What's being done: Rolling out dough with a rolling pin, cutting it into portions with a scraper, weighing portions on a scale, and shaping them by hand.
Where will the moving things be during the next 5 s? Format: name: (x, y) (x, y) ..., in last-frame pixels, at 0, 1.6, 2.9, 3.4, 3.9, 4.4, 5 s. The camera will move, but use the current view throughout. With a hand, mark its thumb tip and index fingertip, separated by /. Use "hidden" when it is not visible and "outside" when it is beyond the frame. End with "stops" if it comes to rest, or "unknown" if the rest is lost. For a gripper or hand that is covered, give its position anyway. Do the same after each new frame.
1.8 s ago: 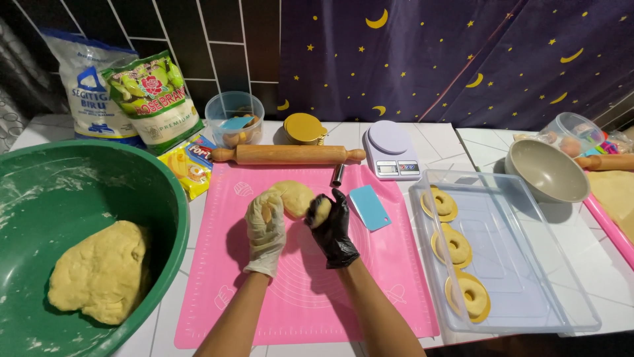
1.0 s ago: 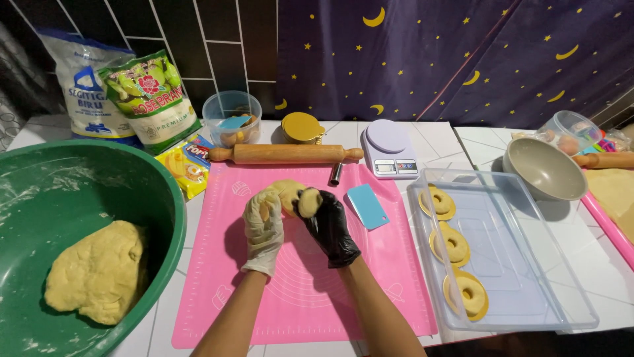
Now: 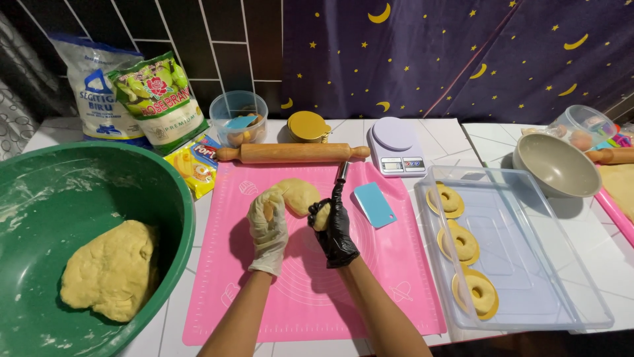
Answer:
small dough ball: (321, 216) (311, 200) (329, 216) (323, 210) (326, 219) (320, 209) (309, 199)
right hand: (332, 193)/(326, 207) (319, 185)/(305, 187) (334, 189)/(325, 204) (329, 187)/(316, 185) (339, 186)/(324, 218) (330, 187)/(318, 188) (317, 186)/(310, 192)

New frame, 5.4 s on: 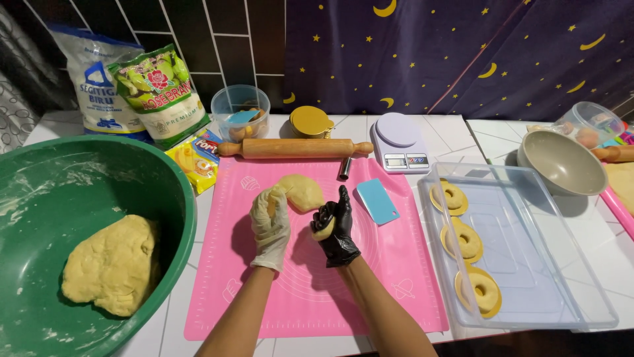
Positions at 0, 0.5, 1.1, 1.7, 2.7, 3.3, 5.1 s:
small dough ball: (324, 230) (311, 204) (299, 209) (297, 205) (306, 205) (302, 204) (319, 208)
ragged handful of dough: (272, 204) (278, 204) (284, 197) (278, 202) (276, 200) (276, 198) (270, 189)
left hand: (275, 193)/(276, 192) (282, 203)/(282, 194) (288, 199)/(284, 192) (279, 189)/(277, 188) (284, 190)/(288, 203) (281, 184)/(289, 193) (261, 200)/(271, 176)
right hand: (343, 188)/(330, 216) (322, 188)/(317, 185) (301, 194)/(302, 170) (286, 207)/(290, 189) (311, 199)/(314, 191) (305, 200)/(309, 189) (328, 188)/(310, 191)

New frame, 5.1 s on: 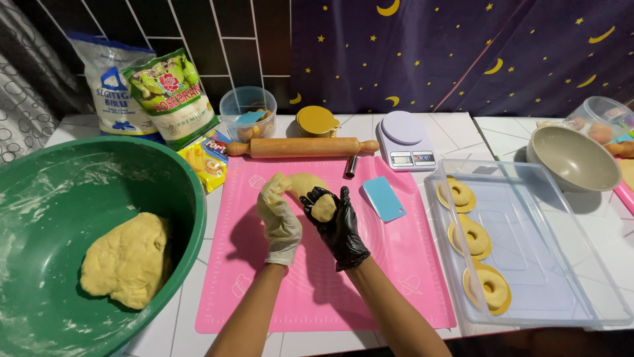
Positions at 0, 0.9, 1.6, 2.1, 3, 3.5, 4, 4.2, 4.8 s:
small dough ball: (324, 207) (311, 194) (323, 200) (313, 194) (313, 199) (329, 214) (323, 207) (321, 212) (315, 193)
left hand: (267, 199)/(277, 176) (275, 200)/(277, 187) (262, 195)/(273, 180) (267, 204)/(273, 192) (277, 204)/(277, 197) (269, 200)/(276, 188) (268, 198)/(276, 187) (273, 199)/(277, 191) (270, 202)/(276, 193)
right hand: (333, 187)/(315, 191) (317, 176)/(307, 180) (329, 179)/(318, 182) (317, 172)/(311, 184) (331, 181)/(320, 187) (338, 181)/(330, 207) (333, 178)/(318, 182) (329, 184)/(317, 190) (327, 180)/(320, 184)

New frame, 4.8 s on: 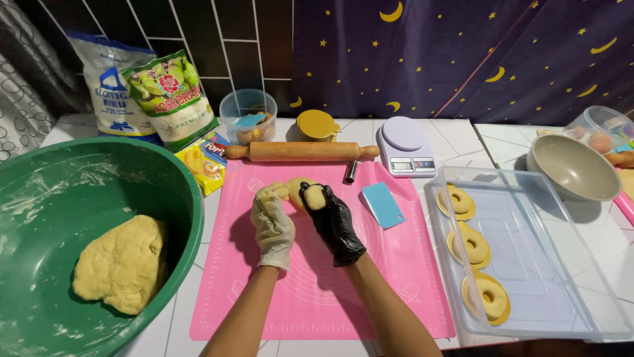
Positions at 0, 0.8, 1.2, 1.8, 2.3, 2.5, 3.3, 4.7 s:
small dough ball: (315, 197) (315, 201) (324, 212) (323, 199) (323, 209) stops
left hand: (270, 206)/(276, 197) (271, 201)/(278, 192) (281, 195)/(284, 189) (280, 195)/(286, 188) (273, 203)/(280, 194) (273, 203)/(279, 194) (278, 213)/(277, 204) (273, 194)/(278, 185)

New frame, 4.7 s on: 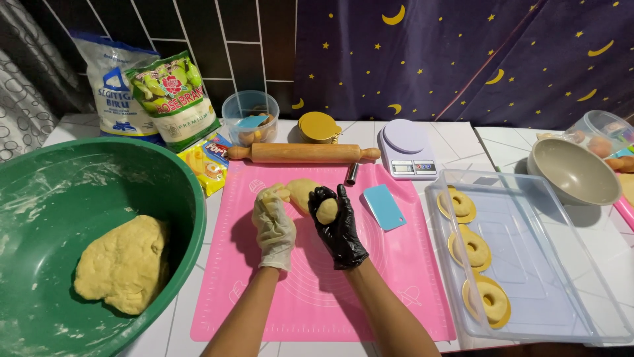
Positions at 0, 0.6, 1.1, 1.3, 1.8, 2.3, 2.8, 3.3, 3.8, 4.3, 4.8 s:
left hand: (273, 197)/(278, 188) (271, 203)/(280, 197) (268, 199)/(276, 190) (265, 197)/(276, 188) (267, 197)/(278, 189) (265, 198)/(274, 189) (265, 197)/(277, 188) (266, 195)/(276, 187) (271, 199)/(280, 189) (270, 197)/(279, 189) (282, 209)/(283, 200)
right hand: (336, 182)/(327, 188) (337, 187)/(324, 190) (344, 187)/(330, 199) (338, 184)/(326, 184) (335, 188)/(324, 197) (343, 187)/(334, 200) (343, 190)/(335, 200) (344, 193)/(338, 199) (350, 187)/(339, 194) (342, 188)/(329, 192) (343, 187)/(327, 189)

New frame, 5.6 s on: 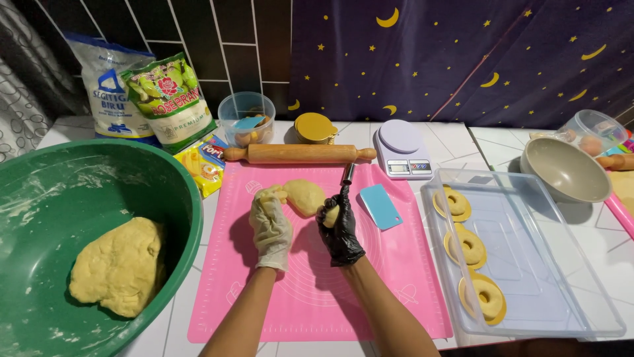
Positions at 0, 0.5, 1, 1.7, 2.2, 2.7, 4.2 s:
small dough ball: (331, 215) (328, 208) (325, 205) (327, 209) (330, 203) (314, 196) (325, 198)
left hand: (274, 194)/(281, 189) (265, 201)/(274, 195) (268, 199)/(276, 193) (264, 197)/(274, 190) (265, 198)/(272, 193) (277, 201)/(277, 196) (279, 209)/(281, 204)
right hand: (338, 189)/(333, 198) (342, 184)/(330, 192) (335, 184)/(324, 188) (336, 187)/(328, 194) (339, 185)/(320, 189) (324, 181)/(314, 181) (316, 192)/(316, 181)

